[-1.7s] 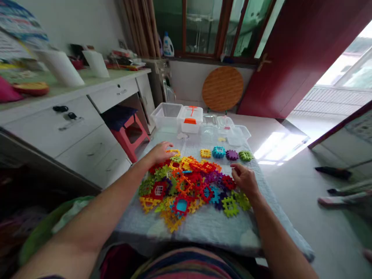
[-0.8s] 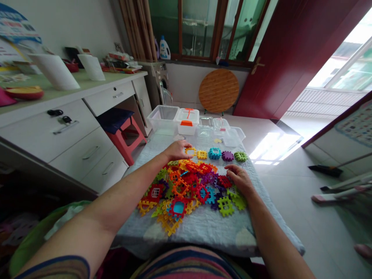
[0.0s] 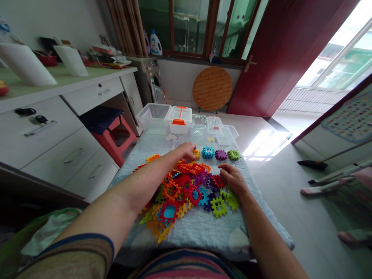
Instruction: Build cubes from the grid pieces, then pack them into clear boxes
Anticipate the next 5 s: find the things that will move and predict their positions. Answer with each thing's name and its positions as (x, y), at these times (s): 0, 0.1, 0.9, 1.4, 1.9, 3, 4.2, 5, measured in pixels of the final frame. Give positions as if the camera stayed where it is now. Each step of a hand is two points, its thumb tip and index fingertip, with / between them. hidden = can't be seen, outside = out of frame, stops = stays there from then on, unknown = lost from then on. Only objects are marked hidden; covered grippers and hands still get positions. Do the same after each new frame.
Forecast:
red grid piece: hidden hidden hidden hidden hidden hidden (183, 172) (145, 150)
left hand: (194, 160)/(195, 153) (194, 160)/(195, 152) (155, 163)/(154, 158) (149, 159)/(151, 154) (143, 174)/(145, 167) (159, 162)/(162, 158) (186, 180)/(182, 172) (144, 157)/(148, 147)
right hand: (221, 171)/(218, 169) (221, 171)/(218, 169) (220, 171)/(218, 169) (220, 172)/(218, 169) (220, 172)/(218, 169) (185, 177)/(183, 176) (207, 167)/(205, 167) (216, 163)/(215, 162)

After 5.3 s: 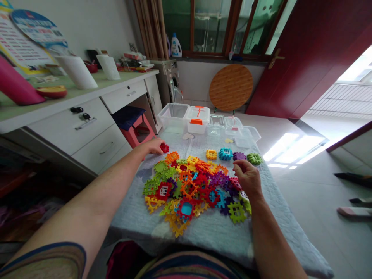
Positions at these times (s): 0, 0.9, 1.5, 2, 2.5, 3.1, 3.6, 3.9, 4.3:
solid light blue square piece: (187, 209) (187, 209) (187, 209) (187, 209) (187, 209) (186, 201) (181, 183) hidden hidden
red open frame piece: (187, 209) (187, 209) (187, 209) (187, 209) (187, 209) (186, 202) (180, 182) (185, 177) (185, 180)
left hand: (160, 154)/(164, 150) (161, 154)/(165, 150) (163, 151)/(169, 138) (185, 175)/(189, 171) (188, 236)/(197, 193) (188, 211)/(193, 193) (185, 187)/(186, 180) (185, 182)/(189, 178) (188, 187)/(189, 176)
right hand: (235, 166)/(233, 165) (232, 167)/(231, 166) (232, 167)/(230, 167) (223, 172)/(220, 170) (211, 190)/(210, 187) (211, 191)/(213, 190) (217, 176)/(219, 175) (216, 175)/(217, 174) (215, 175)/(216, 173)

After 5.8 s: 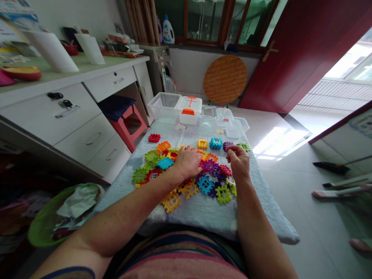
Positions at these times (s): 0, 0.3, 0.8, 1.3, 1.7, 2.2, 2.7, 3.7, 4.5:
red grid piece: hidden hidden (187, 157) (188, 157) (161, 136) (155, 134) (155, 135) (156, 135) (153, 136)
left hand: (202, 168)/(197, 160) (200, 168)/(201, 158) (184, 162)/(190, 149) (182, 164)/(188, 155) (164, 145)/(166, 132) (153, 143)/(158, 133) (151, 143)/(158, 135) (152, 143)/(158, 139) unknown
right hand: (229, 151)/(227, 149) (228, 152)/(226, 150) (226, 152)/(224, 151) (215, 156)/(213, 154) (191, 152)/(188, 149) (173, 156)/(179, 155) (207, 164)/(205, 151) (232, 166)/(233, 164) (232, 167)/(232, 165)

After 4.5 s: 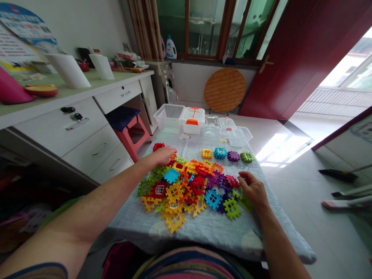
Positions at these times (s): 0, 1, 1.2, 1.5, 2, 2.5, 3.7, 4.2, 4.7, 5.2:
orange grid piece: hidden (191, 171) (190, 172) (189, 172) (189, 172) (205, 170) (193, 172) (200, 153) (194, 153) (194, 152)
right hand: (239, 178)/(238, 175) (239, 179)/(237, 177) (239, 179)/(237, 177) (234, 178)/(233, 174) (188, 182)/(188, 166) (202, 175)/(202, 164) (192, 179)/(194, 171) (199, 159)/(199, 150) (194, 155)/(195, 146) (195, 158)/(194, 152)

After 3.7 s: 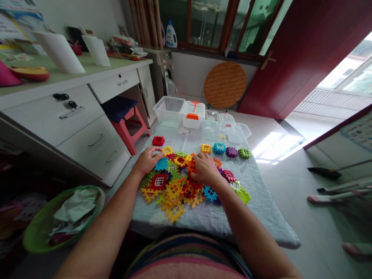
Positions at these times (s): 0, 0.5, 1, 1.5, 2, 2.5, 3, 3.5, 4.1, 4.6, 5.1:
orange grid piece: (192, 166) (200, 148) (194, 148) stops
green grid piece: hidden hidden hidden hidden hidden (182, 157) (184, 158) (184, 157) (194, 169) (192, 170) (199, 168)
left hand: (163, 154)/(163, 152) (162, 155)/(162, 154) (161, 155)/(161, 154) (160, 155)/(160, 154) (165, 154)/(165, 152) (185, 161)/(190, 159) (178, 157)/(183, 153) (183, 161)/(186, 158) (179, 172)/(193, 164) (175, 213)/(171, 171) (179, 207)/(177, 174)
right hand: (191, 173)/(193, 165) (198, 154)/(199, 145) (194, 150)/(194, 141) (194, 153)/(194, 147) (201, 151)/(196, 149) (206, 169)/(201, 170) (222, 164)/(220, 165) (223, 164)/(221, 165) (216, 166)/(214, 164) (190, 177)/(194, 168) (199, 176)/(198, 163)

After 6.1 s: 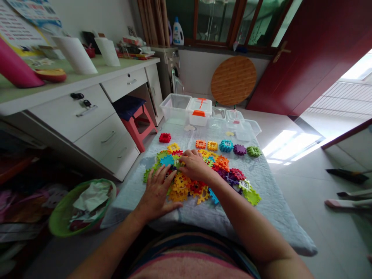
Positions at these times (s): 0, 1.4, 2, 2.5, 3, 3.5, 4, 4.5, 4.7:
green grid piece: (180, 165) (204, 160) (203, 160) (203, 160) (232, 148) (255, 149) stops
left hand: (180, 202)/(176, 172) (180, 200)/(181, 176) (180, 200)/(181, 176) (180, 200)/(181, 176) (179, 199)/(181, 176) (180, 197)/(181, 175) (180, 198)/(181, 174) (182, 197)/(183, 176) (185, 199)/(185, 175)
right hand: (180, 168)/(179, 165) (211, 159)/(211, 159) (206, 165)/(203, 154) (205, 167)/(198, 152) (234, 156)/(229, 140) (259, 154)/(253, 141) (257, 156)/(250, 146) (259, 151)/(258, 139) (250, 154)/(249, 146)

